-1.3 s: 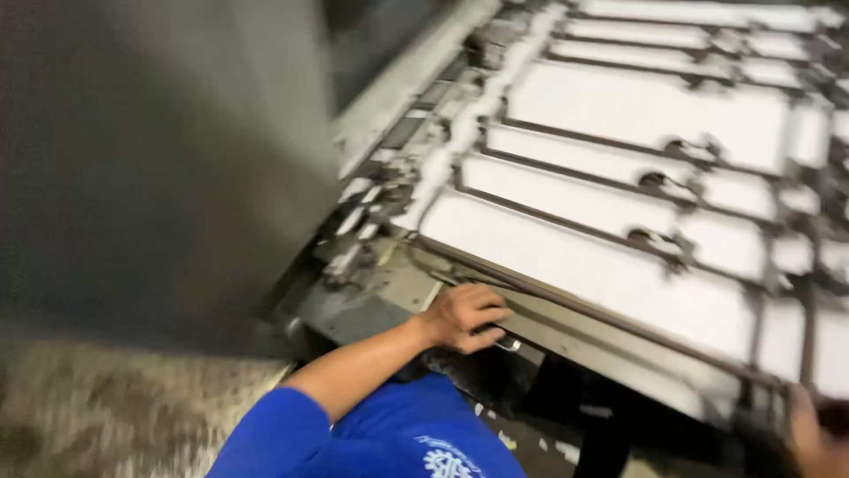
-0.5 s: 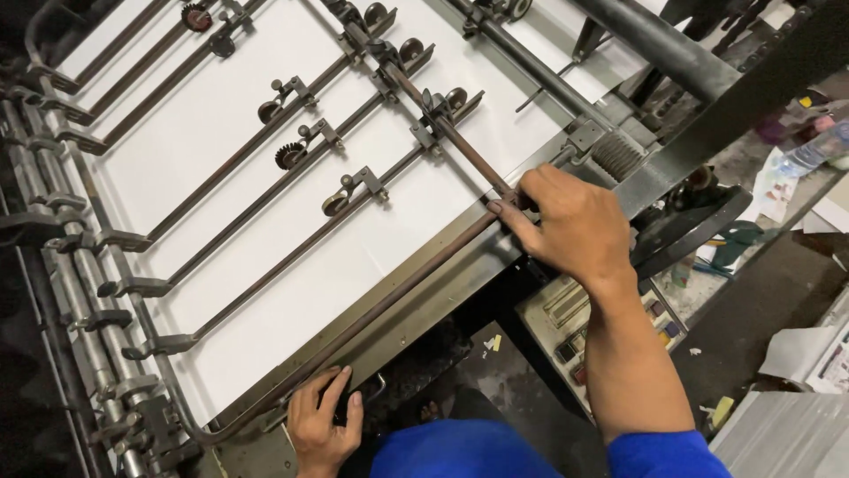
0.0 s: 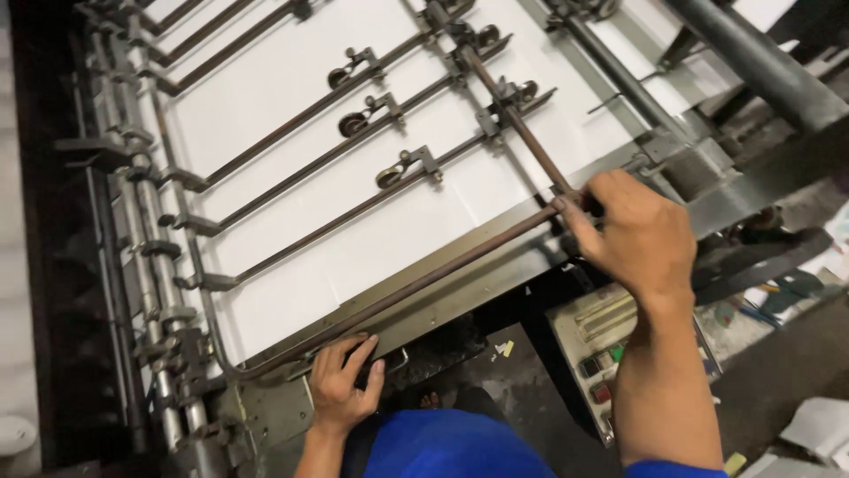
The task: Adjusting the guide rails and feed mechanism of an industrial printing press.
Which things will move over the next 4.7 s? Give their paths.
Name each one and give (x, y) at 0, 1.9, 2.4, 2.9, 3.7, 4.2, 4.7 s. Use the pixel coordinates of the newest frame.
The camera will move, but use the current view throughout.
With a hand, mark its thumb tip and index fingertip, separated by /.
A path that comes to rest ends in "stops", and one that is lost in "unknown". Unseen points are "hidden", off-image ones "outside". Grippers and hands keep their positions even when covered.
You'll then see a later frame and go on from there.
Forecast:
left hand: (377, 360)/(372, 337) (380, 389)/(372, 367) (381, 391)/(373, 366) (380, 387)/(372, 364) (377, 370)/(369, 349) (375, 364)/(370, 342) (373, 360)/(368, 338)

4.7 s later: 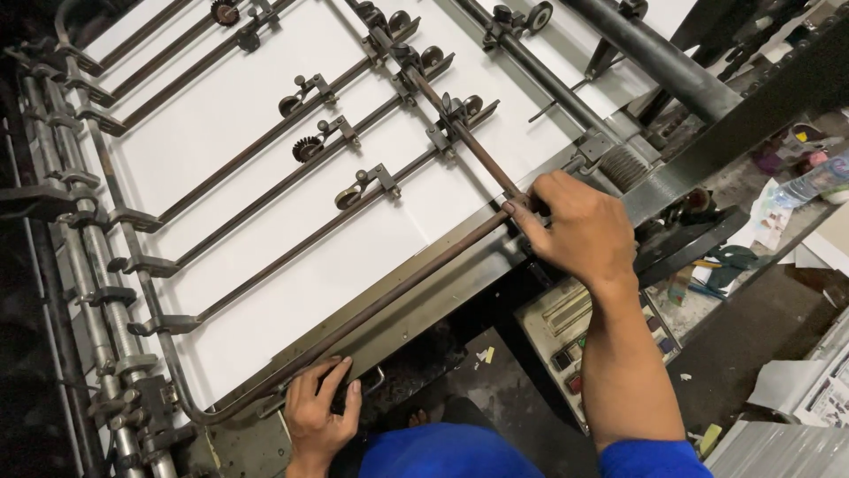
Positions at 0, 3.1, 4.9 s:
left hand: (353, 381)/(345, 360) (353, 421)/(342, 398) (351, 407)/(342, 387)
right hand: (512, 208)/(541, 199) (565, 206)/(574, 210) (510, 225)/(541, 226)

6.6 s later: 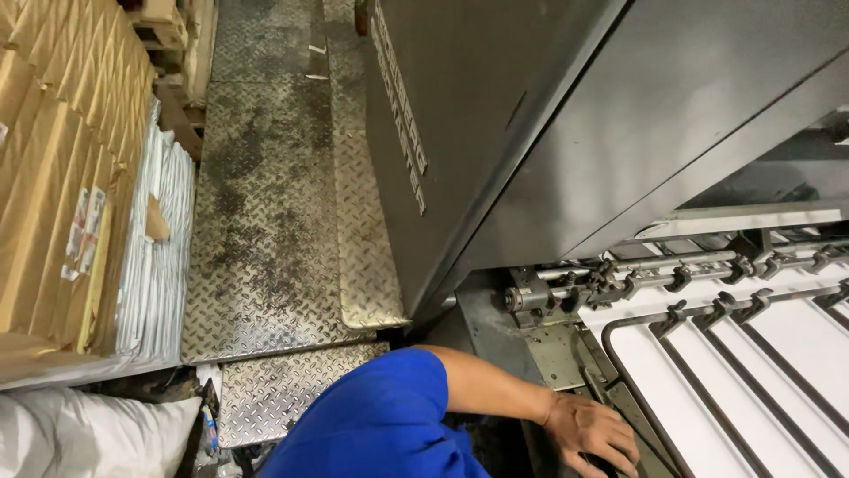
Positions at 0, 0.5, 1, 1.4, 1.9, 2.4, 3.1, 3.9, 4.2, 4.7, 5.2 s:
left hand: outside/(629, 477) (633, 462)/(663, 461) outside outside (674, 477)/outside (673, 472)/(704, 475) (674, 476)/(704, 475) (670, 463)/(700, 468) (674, 465)/(703, 472) (668, 462)/(694, 470) (670, 462)/(696, 470)

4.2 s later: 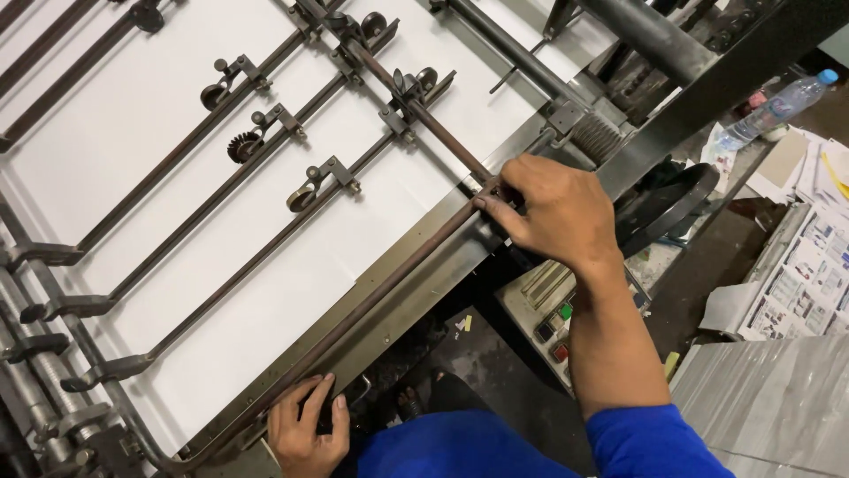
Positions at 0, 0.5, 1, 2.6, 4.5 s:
left hand: (339, 395)/(330, 376) (340, 393)/(333, 373) (339, 390)/(332, 370) (337, 396)/(327, 378) (349, 413)/(338, 395)
right hand: (482, 204)/(513, 188) (484, 205)/(516, 189) (484, 205)/(518, 191) (473, 208)/(504, 193) (551, 162)/(556, 169)

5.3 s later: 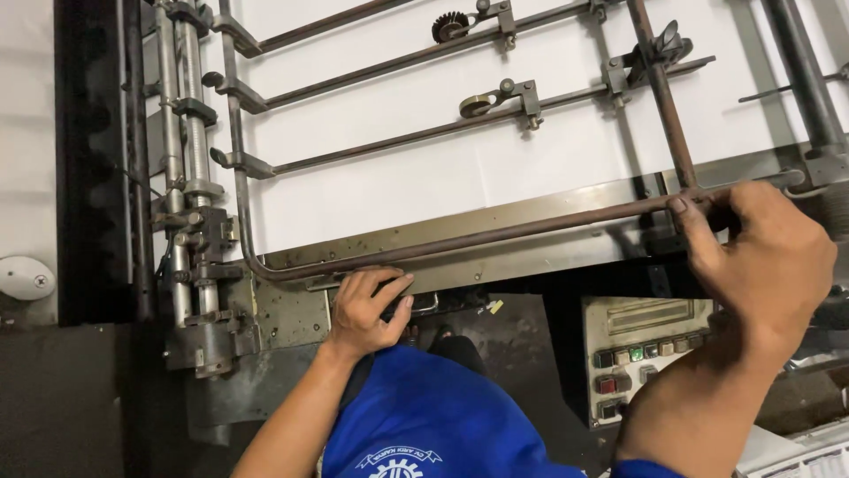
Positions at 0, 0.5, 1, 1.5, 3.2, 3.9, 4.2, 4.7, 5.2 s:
left hand: (407, 298)/(408, 279) (407, 298)/(409, 277) (408, 294)/(410, 275) (405, 296)/(405, 276) (404, 327)/(406, 304) (409, 288)/(412, 268) (412, 288)/(417, 269) (407, 289)/(413, 271) (405, 289)/(411, 271)
right hand: (678, 201)/(715, 213) (677, 198)/(716, 209) (666, 195)/(702, 206) (662, 195)/(703, 212) (692, 196)/(692, 207) (676, 210)/(722, 201) (689, 204)/(735, 209) (687, 203)/(727, 213) (684, 200)/(731, 217)

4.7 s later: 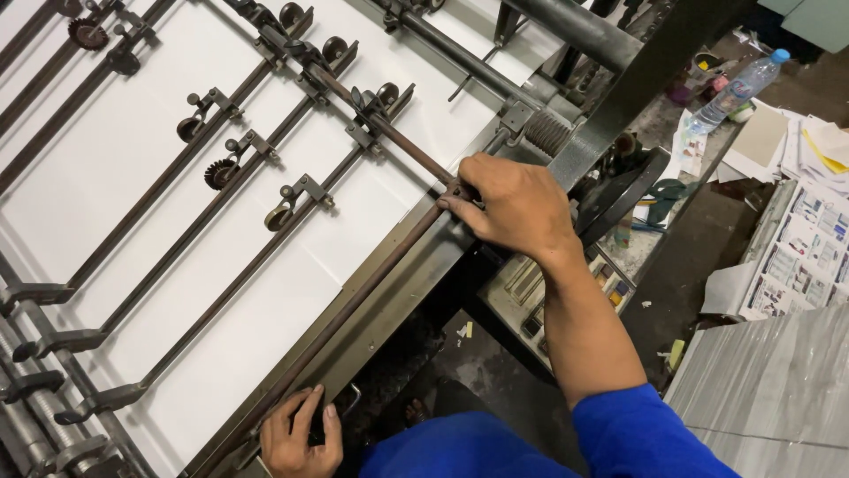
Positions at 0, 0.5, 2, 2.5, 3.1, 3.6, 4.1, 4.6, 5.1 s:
left hand: (327, 405)/(319, 387) (326, 406)/(317, 389) (338, 435)/(323, 418) (344, 441)/(332, 425) (321, 415)/(309, 397) (324, 399)/(315, 382) (323, 396)/(316, 379) (323, 399)/(314, 381) (330, 406)/(319, 389)

